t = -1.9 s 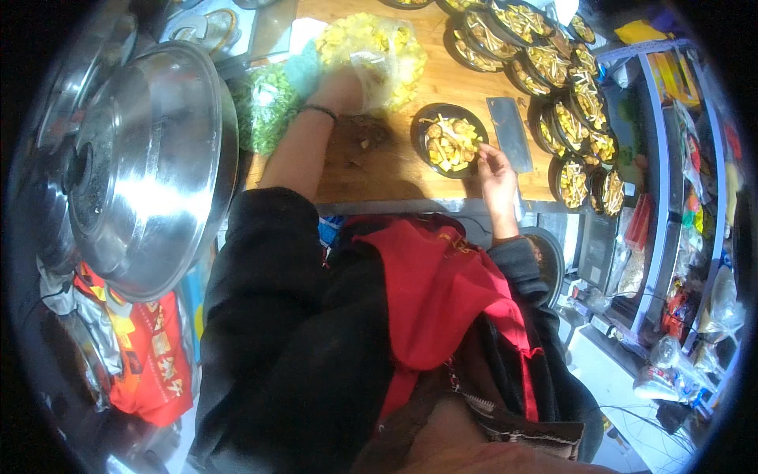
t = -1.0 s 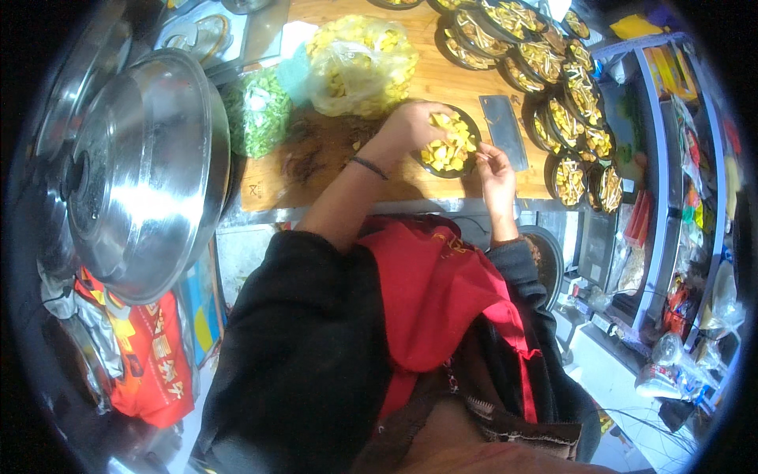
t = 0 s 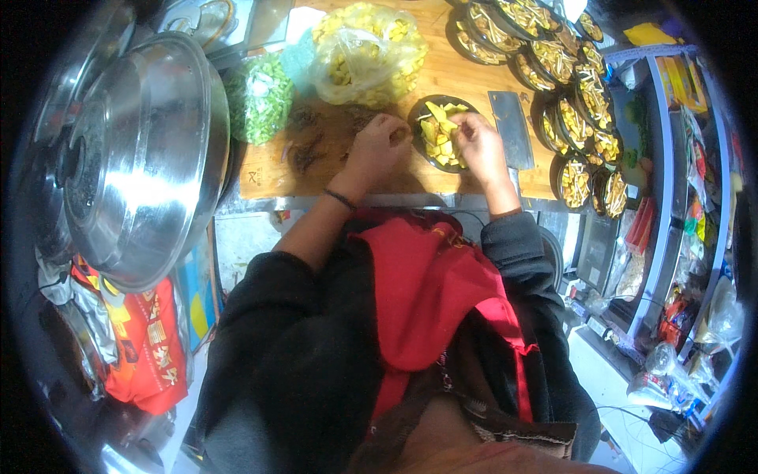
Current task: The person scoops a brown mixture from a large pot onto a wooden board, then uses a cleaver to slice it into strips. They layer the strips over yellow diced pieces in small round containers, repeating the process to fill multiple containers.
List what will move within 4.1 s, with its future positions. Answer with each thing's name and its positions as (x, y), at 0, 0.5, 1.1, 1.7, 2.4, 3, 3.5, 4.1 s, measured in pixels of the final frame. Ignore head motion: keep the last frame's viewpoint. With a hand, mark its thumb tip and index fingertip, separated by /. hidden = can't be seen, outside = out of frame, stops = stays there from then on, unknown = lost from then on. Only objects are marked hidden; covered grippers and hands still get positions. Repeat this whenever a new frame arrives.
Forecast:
left hand: (409, 142)/(405, 130) (435, 115)/(431, 110) (450, 139)/(453, 132) (451, 147)/(461, 123) (454, 160)/(452, 156) (373, 129)/(373, 122) (345, 69)/(348, 61) (344, 73)/(343, 70)
right hand: (452, 132)/(453, 122) (476, 121)/(481, 116) (483, 127)/(481, 112) (475, 144)/(478, 127) (479, 162)/(479, 152) (447, 161)/(453, 160) (463, 157)/(463, 151) (495, 160)/(494, 153)

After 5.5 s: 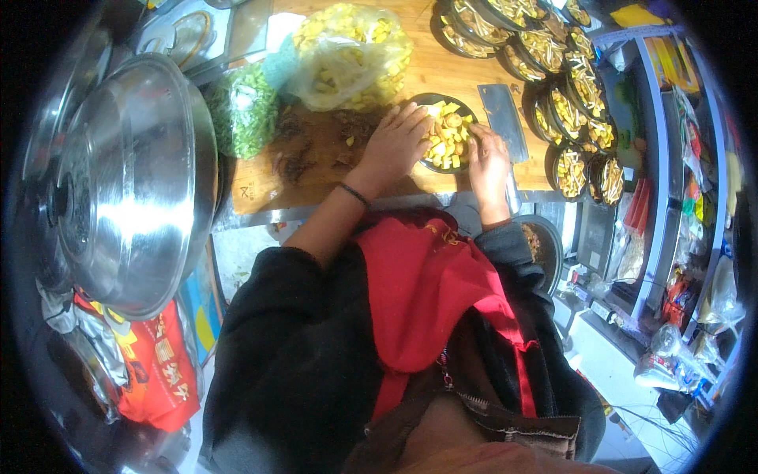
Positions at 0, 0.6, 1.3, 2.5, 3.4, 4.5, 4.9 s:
left hand: (428, 143)/(433, 124) (432, 117)/(431, 112) (433, 134)/(436, 125) (337, 162)/(333, 148) (337, 131)/(347, 132) (317, 137)/(317, 122) (352, 123)/(353, 109)
right hand: (469, 141)/(471, 129) (454, 136)/(460, 114) (447, 131)/(453, 107) (476, 157)/(485, 147) (489, 153)/(497, 148) (402, 168)/(402, 154) (405, 159)/(410, 146)

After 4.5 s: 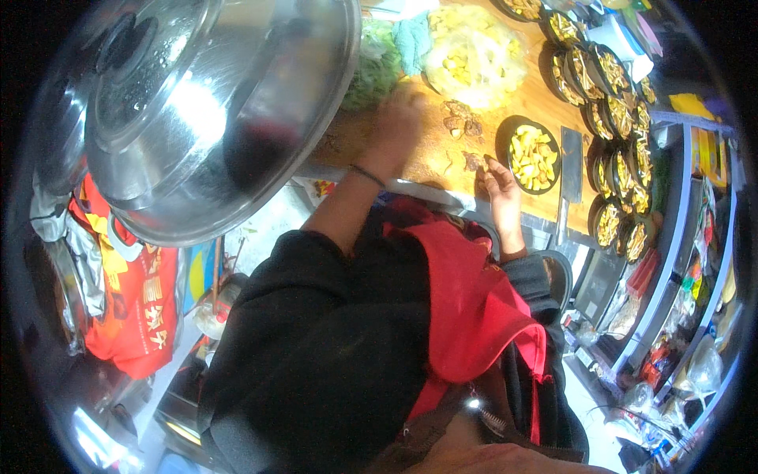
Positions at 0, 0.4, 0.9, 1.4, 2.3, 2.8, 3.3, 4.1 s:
handful of brown marinated meat: hidden hidden hidden hidden hidden (518, 251) (520, 252) (547, 309)
left hand: (422, 116)/(427, 103) (457, 117)/(463, 104) (437, 108)/(437, 100) (466, 162)/(471, 150) (416, 147)/(417, 123) (396, 141)/(402, 114) (404, 143)/(401, 116) (439, 157)/(445, 137)
right hand: (486, 174)/(488, 161) (495, 167)/(497, 157) (467, 164)/(462, 152) (533, 235)/(527, 227) (515, 257)/(512, 257) (516, 246)/(513, 250) (520, 246)/(519, 244) (548, 310)/(552, 310)

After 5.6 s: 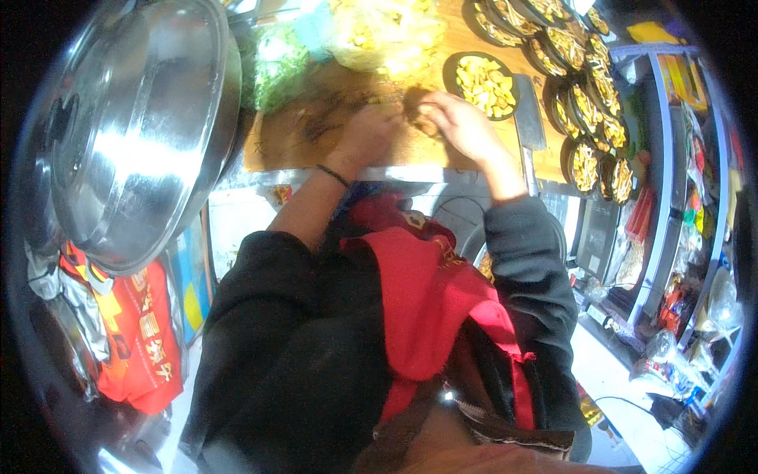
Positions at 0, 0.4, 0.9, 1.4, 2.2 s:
handful of brown marinated meat: (419, 113) (428, 122) (431, 124) (427, 133) (440, 124)
left hand: (394, 130)/(403, 121) (399, 115)/(397, 101) (420, 131)/(422, 118) (402, 139)/(406, 129) (453, 131)/(449, 125)
right hand: (433, 112)/(429, 99) (452, 139)/(456, 115) (452, 131)/(450, 118) (460, 132)/(464, 121) (522, 152)/(539, 134)

